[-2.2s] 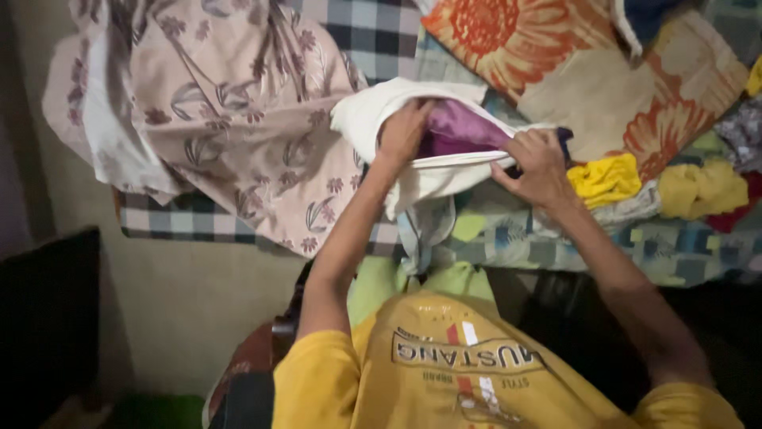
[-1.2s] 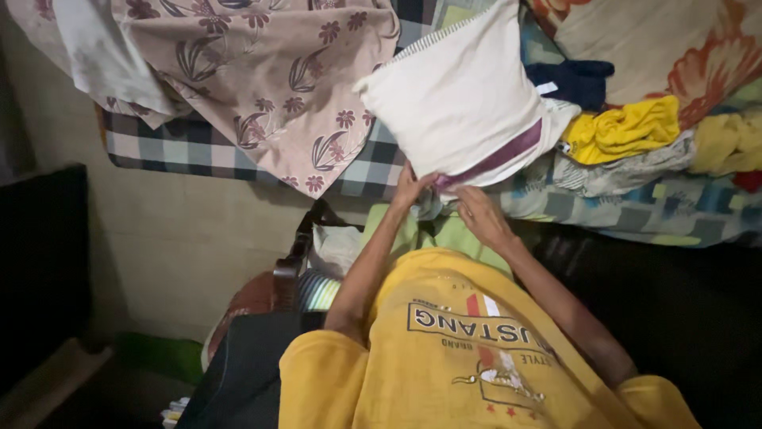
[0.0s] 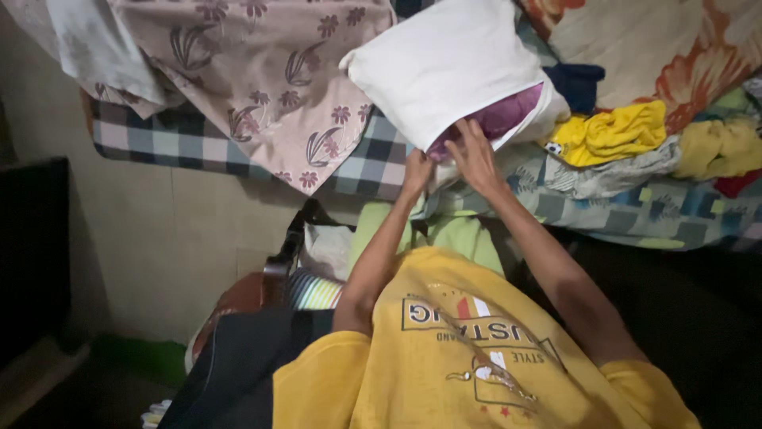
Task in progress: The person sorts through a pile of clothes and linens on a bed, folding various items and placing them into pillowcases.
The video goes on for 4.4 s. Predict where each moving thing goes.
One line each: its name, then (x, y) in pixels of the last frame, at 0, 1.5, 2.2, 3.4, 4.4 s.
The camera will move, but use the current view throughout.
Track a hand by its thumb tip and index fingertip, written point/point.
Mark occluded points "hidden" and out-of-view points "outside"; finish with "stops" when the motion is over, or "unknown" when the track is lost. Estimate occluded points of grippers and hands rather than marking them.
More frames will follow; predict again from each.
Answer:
white patterned cushion cover: (450, 77) (428, 86) (432, 96) (436, 89) (420, 91)
purple satin cushion: (498, 119) (457, 142) (465, 151) (464, 136) hidden
left hand: (437, 153)/(432, 145) (395, 167)/(404, 156) (405, 146)/(395, 150) (405, 142)/(400, 145) (385, 104)/(361, 100)
right hand: (450, 139)/(455, 116) (423, 165)/(419, 160) (415, 153)/(412, 145) (413, 148)/(411, 145) (485, 117)/(490, 108)

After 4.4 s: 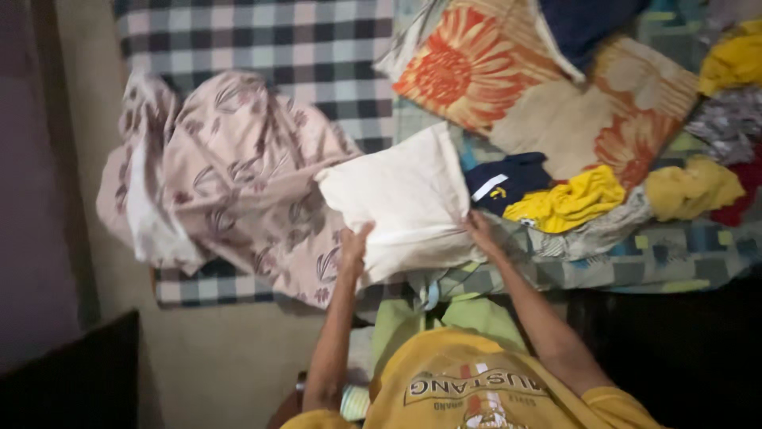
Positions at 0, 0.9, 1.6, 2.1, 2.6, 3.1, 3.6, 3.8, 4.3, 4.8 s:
white patterned cushion cover: (399, 203) (390, 221) (390, 221) (390, 221) (390, 221) hidden hidden hidden hidden hidden
striped pillow with navy back: (583, 26) (583, 26) (583, 26) outside (521, 196) (475, 156) (433, 172) (423, 167) stops
left hand: (371, 220)/(354, 219) (531, 189)/(528, 160) (547, 51)/(499, 50) (576, 84)/(558, 71) (515, 316)/(492, 289) (455, 360)/(458, 334) (443, 183)/(443, 163) (494, 118)/(483, 90) (498, 120)/(482, 92) (530, 106)/(503, 71)
right hand: (458, 211)/(463, 202) (614, 171)/(592, 170) (587, 108)/(582, 103) (680, 132)/(664, 127) (521, 193)/(511, 185) (498, 142)/(476, 138) (549, 160)/(534, 157) (539, 83)/(529, 80) outside (609, 30)/(616, 25)

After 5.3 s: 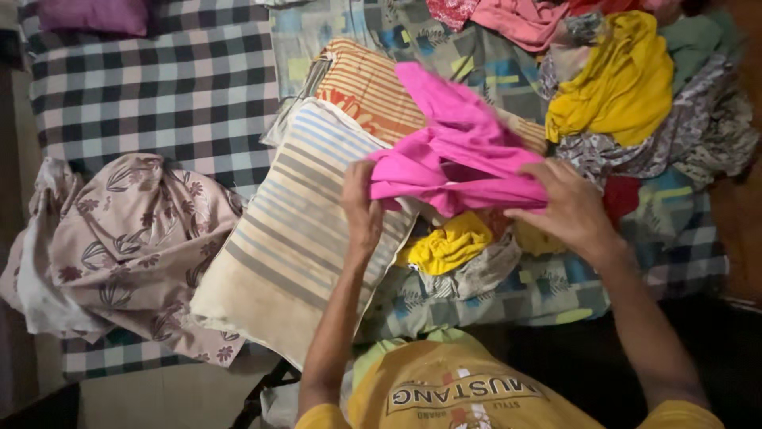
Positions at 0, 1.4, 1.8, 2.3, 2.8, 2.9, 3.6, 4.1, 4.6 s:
striped pillow with navy back: (304, 232) (304, 232) (304, 232) (304, 232) (303, 229) (337, 251) (366, 282) (366, 293) (365, 276)
bright pink pillowcase: (458, 155) (534, 150) (541, 191) (546, 191) (546, 195) (548, 194) (564, 194) (561, 175) (558, 180)
left hand: (380, 186)/(380, 161) (473, 262)/(485, 227) (444, 255)/(444, 228) (437, 181)/(426, 162) (417, 242)/(410, 244) (472, 290)/(463, 296) (437, 206)/(416, 185) (476, 238)/(460, 236) (439, 186)/(434, 186)

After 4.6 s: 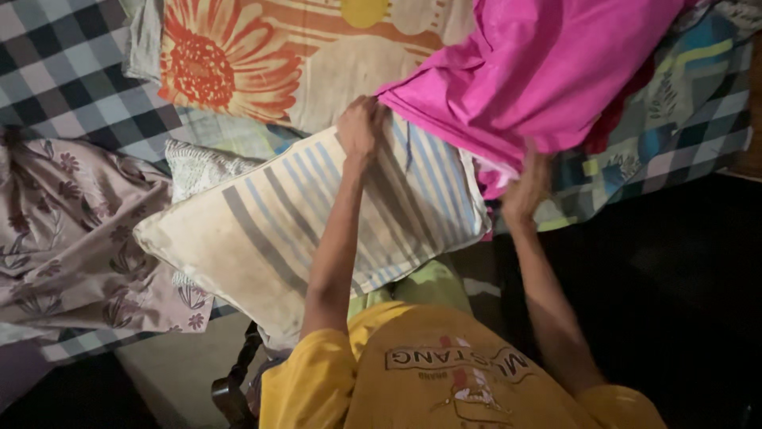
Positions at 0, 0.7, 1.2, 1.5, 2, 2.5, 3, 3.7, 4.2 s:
striped pillow with navy back: (321, 220) (322, 206) (328, 210) (321, 206) (337, 196) (340, 206) (349, 242) (326, 220) (321, 214)
bright pink pillowcase: (542, 77) (516, 102) (519, 96) (514, 123) (496, 112) (497, 108) (504, 88) (433, 94) (438, 84)
left hand: (382, 107)/(377, 106) (455, 254)/(476, 240) (452, 239)/(463, 214) (469, 218)/(486, 193) (496, 204)/(513, 176) (331, 144)/(308, 124) (370, 223)/(350, 179) (302, 149)/(292, 139) (387, 255)/(374, 224)
right hand: (514, 168)/(523, 139) (491, 194)/(483, 188) (526, 186)/(513, 174) (483, 225)/(477, 230) (456, 257)/(457, 251) (405, 136)/(411, 112) (384, 133)/(373, 123) (356, 232)/(341, 209) (431, 208)/(440, 197)

